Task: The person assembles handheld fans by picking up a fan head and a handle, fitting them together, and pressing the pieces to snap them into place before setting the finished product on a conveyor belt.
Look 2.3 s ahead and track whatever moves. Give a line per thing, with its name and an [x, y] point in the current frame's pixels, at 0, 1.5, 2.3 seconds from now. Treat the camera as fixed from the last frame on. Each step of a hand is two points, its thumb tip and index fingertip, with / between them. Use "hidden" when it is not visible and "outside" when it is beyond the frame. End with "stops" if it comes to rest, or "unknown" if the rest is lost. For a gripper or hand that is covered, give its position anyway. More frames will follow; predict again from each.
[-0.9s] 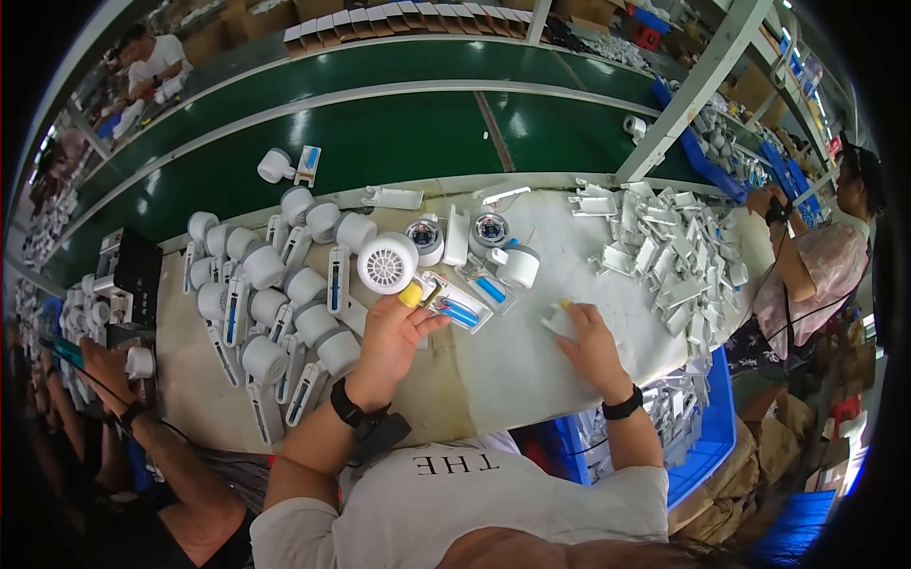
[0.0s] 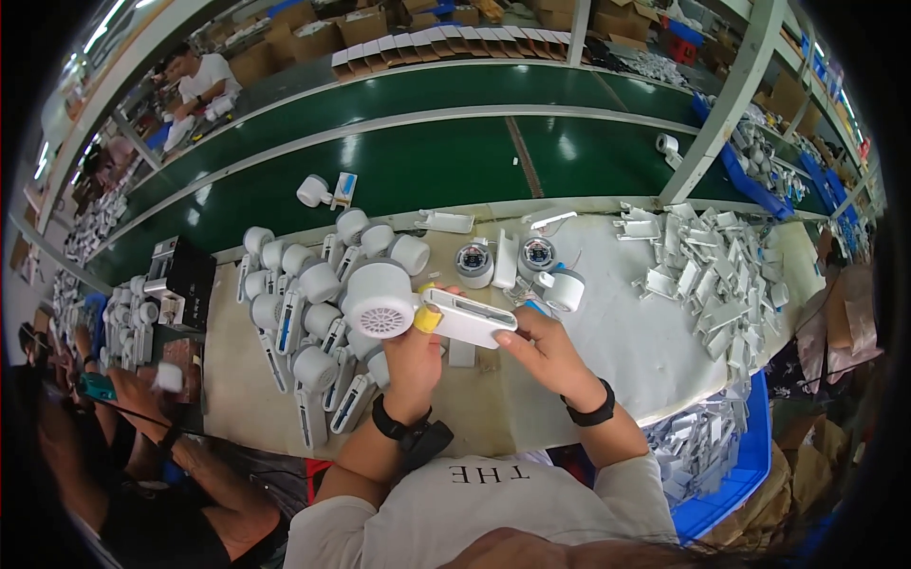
white handheld fan with blue battery: [329, 192] [329, 192] [334, 135]
left hand: [434, 312]/[432, 286] [254, 262]/[251, 256] [351, 179]/[353, 160]
right hand: [498, 340]/[502, 328] [506, 363]/[495, 341] [520, 318]/[513, 290]

